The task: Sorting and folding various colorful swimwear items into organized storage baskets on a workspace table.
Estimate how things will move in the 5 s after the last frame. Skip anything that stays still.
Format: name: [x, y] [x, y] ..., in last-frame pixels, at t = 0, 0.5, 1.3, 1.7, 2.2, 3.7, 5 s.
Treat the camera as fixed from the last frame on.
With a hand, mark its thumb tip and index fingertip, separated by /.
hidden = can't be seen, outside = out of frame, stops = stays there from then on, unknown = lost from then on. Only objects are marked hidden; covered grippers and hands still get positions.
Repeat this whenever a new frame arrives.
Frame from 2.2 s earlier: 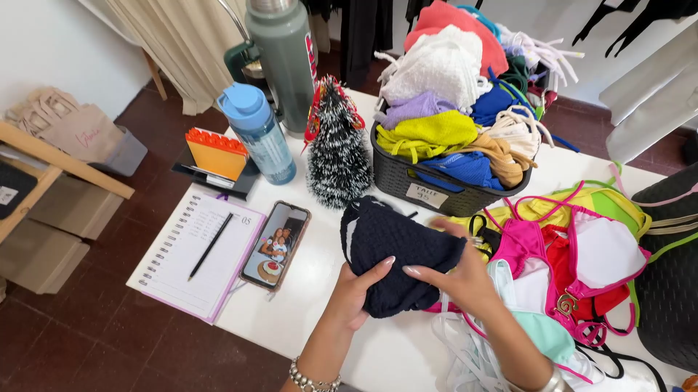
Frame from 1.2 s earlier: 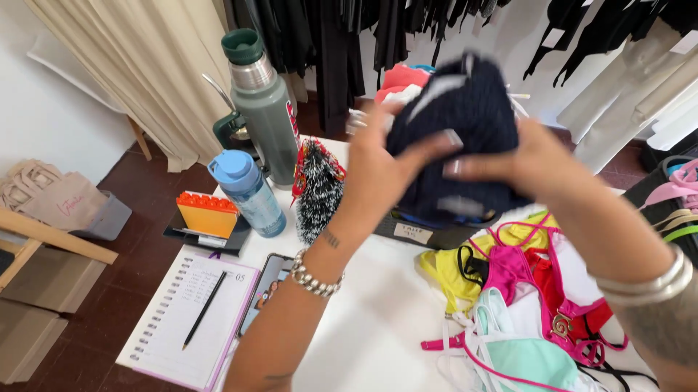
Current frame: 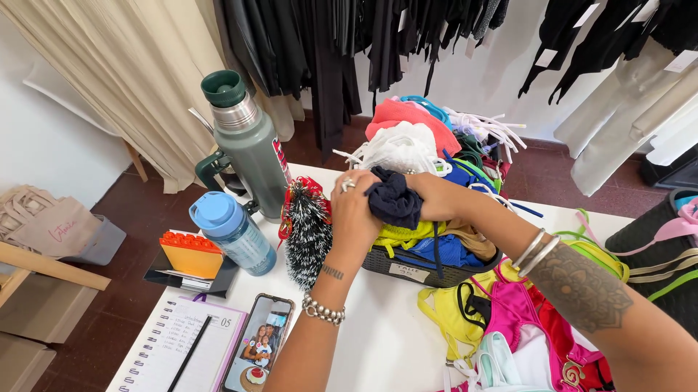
navy blue bikini: [395, 198] [402, 195] [383, 186] [397, 172] [406, 179] [393, 188] [393, 188]
mint and white bikini top: [502, 372] [502, 372] [502, 372] [502, 372] [502, 372] [502, 372] outside
white textured bikini: [398, 149] [404, 148] [413, 139] [408, 145] [408, 145] [408, 145] hidden
left hand: [383, 196]/[381, 188] [390, 209]/[413, 178] [402, 139]/[400, 136] [383, 197]/[387, 149] [379, 196]/[393, 151] [432, 315]/[421, 286] outside
right hand: [396, 208]/[386, 198] [395, 200]/[391, 198] [384, 189]/[390, 201] [394, 193]/[420, 187] [384, 251]/[381, 204] outside outside

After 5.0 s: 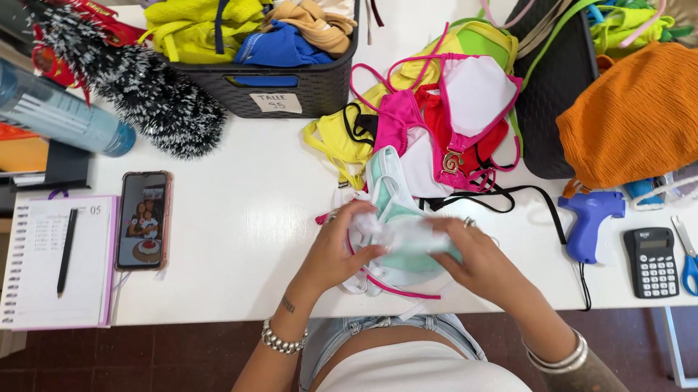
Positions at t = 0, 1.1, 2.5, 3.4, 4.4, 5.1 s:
mint and white bikini top: [406, 240] [437, 157] [489, 82] stops
mint and white bikini bottom: [369, 256] hidden [376, 283] [272, 226] [281, 218] [309, 253]
left hand: [389, 248]/[372, 209] [402, 257]/[343, 186] [336, 303]/[316, 304] [248, 283]/[252, 268] [299, 233]/[265, 205] [303, 263]/[282, 247]
right hand: [432, 254]/[433, 237] [486, 140]/[463, 124] [448, 254]/[406, 235] [355, 232]/[340, 219] [264, 181]/[253, 172] [331, 235]/[311, 225]

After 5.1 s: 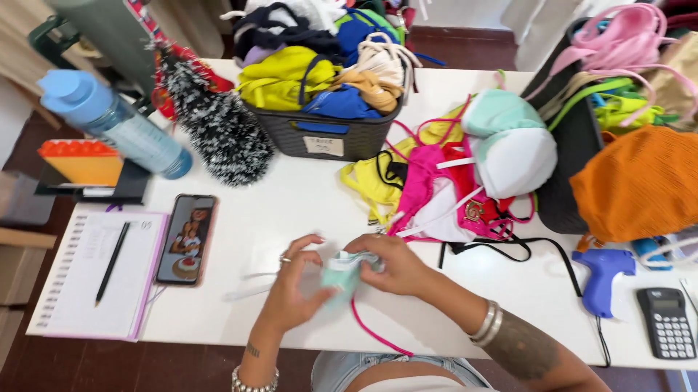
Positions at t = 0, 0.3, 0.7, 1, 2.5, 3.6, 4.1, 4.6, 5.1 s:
mint and white bikini top: [507, 142] [507, 142] [494, 147] [451, 191] [486, 169] [435, 199] [437, 206] [416, 232] [377, 234]
mint and white bikini bottom: [344, 278] [388, 276] [383, 276] [353, 276] [348, 280] [402, 254] [417, 248] [373, 253] [312, 244]
left hand: [337, 287]/[319, 271] [390, 268]/[390, 254] [384, 270]/[383, 255] [352, 268]/[351, 257] [349, 273]/[351, 253] [406, 255]/[408, 239] [416, 246]/[417, 229] [377, 241]/[373, 230] [314, 235]/[308, 220]
right hand: [363, 263]/[346, 252] [458, 225]/[470, 190] [508, 162]/[525, 163] [445, 252]/[444, 256] [534, 155]/[553, 149] [460, 191]/[460, 179] [497, 164]/[502, 145] [519, 152]/[525, 142] [661, 77]/[681, 78]

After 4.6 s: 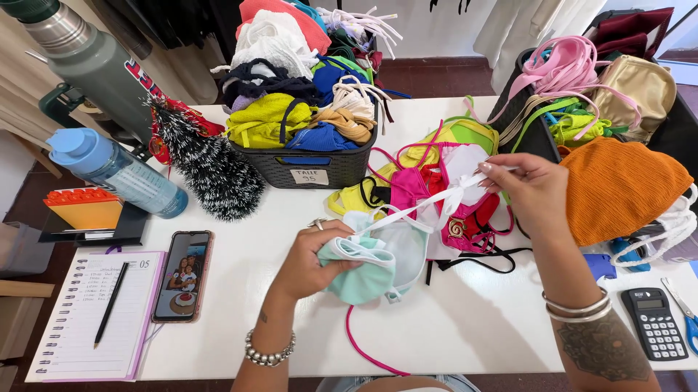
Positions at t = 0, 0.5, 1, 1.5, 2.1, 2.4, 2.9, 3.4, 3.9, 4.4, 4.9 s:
mint and white bikini top: [401, 248] [366, 253] [363, 238] [371, 207] [413, 158] [464, 193] [434, 186] [434, 234] [443, 225] [408, 203] [411, 219]
mint and white bikini bottom: [358, 269] [303, 267] [331, 250] [227, 161] [246, 191] [276, 221] [381, 272] [380, 275] [390, 248] [390, 237] [400, 239]
left hand: [361, 257]/[357, 248] [305, 258]/[299, 244] [330, 236]/[327, 221] [210, 136]/[209, 132] [227, 168]/[235, 146] [269, 200]/[254, 133] [387, 268]/[379, 226] [388, 270]/[398, 224] [398, 248]/[400, 193] [382, 207]/[392, 199] [388, 223]/[387, 217]
right hand: [485, 168]/[489, 158] [595, 94]/[612, 94] [428, 188]/[423, 157] [405, 216]/[401, 204] [512, 147]/[514, 144] [498, 157]/[499, 146] [458, 165]/[501, 177] [419, 190]/[413, 184] [431, 224]/[416, 215] [396, 250]/[381, 241] [404, 275]/[388, 269]

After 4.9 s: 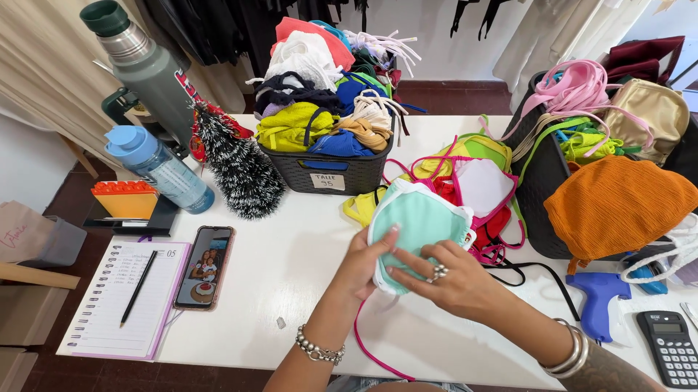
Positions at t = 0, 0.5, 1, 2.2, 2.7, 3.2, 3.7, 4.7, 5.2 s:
mint and white bikini top: [420, 226] [407, 250] [415, 285] [415, 226] [447, 121] [369, 163] [351, 163] [362, 142] [372, 141]
mint and white bikini bottom: [409, 245] [404, 259] [411, 292] [412, 233] [446, 127] [366, 170] [350, 168] [359, 144] [369, 143]
royal blue bikini: [339, 145] [339, 145] [339, 145] [339, 145] [354, 147] [334, 156] [357, 125] [347, 122] [342, 126]
left hand: [397, 229]/[398, 224] [402, 257]/[393, 228] [380, 281]/[376, 259] [356, 192]/[358, 173] [350, 155]/[361, 135] [344, 143]/[355, 133] [347, 117]/[367, 114] [342, 128]/[356, 108] [372, 154]/[369, 142]
right hand: [411, 279]/[396, 272] [441, 244]/[453, 198] [453, 239]/[372, 255] [422, 246]/[418, 215] [434, 142]/[452, 119] [367, 190]/[371, 165] [379, 178]/[351, 154] [390, 149]/[407, 102] [404, 143]/[399, 123]

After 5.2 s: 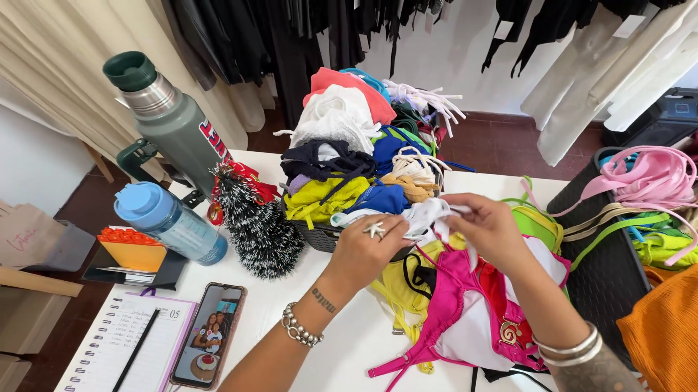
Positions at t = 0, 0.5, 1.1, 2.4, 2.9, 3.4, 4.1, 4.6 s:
mint and white bikini top: [412, 221] [400, 228] [404, 221] [384, 228] stops
mint and white bikini bottom: [409, 223] [400, 230] [404, 225] [380, 232] stops
hot pink bikini bottom: [449, 305] [449, 305] [449, 305] [457, 329] [446, 333] outside outside outside
pink bikini top with white lining: [543, 270] [543, 270] [543, 270] [533, 271] [525, 282] stops
left hand: [413, 240]/[410, 224] [396, 227]/[397, 218] [406, 214]/[387, 213] [377, 360]/[372, 365] [349, 339]/[353, 350] outside [262, 378]/[266, 364] [383, 380]/[392, 367]
right hand: [448, 226]/[444, 201] [398, 224]/[389, 226] [544, 266]/[540, 246] [557, 302]/[571, 286] [501, 368]/[496, 349] outside [429, 328]/[431, 305] outside

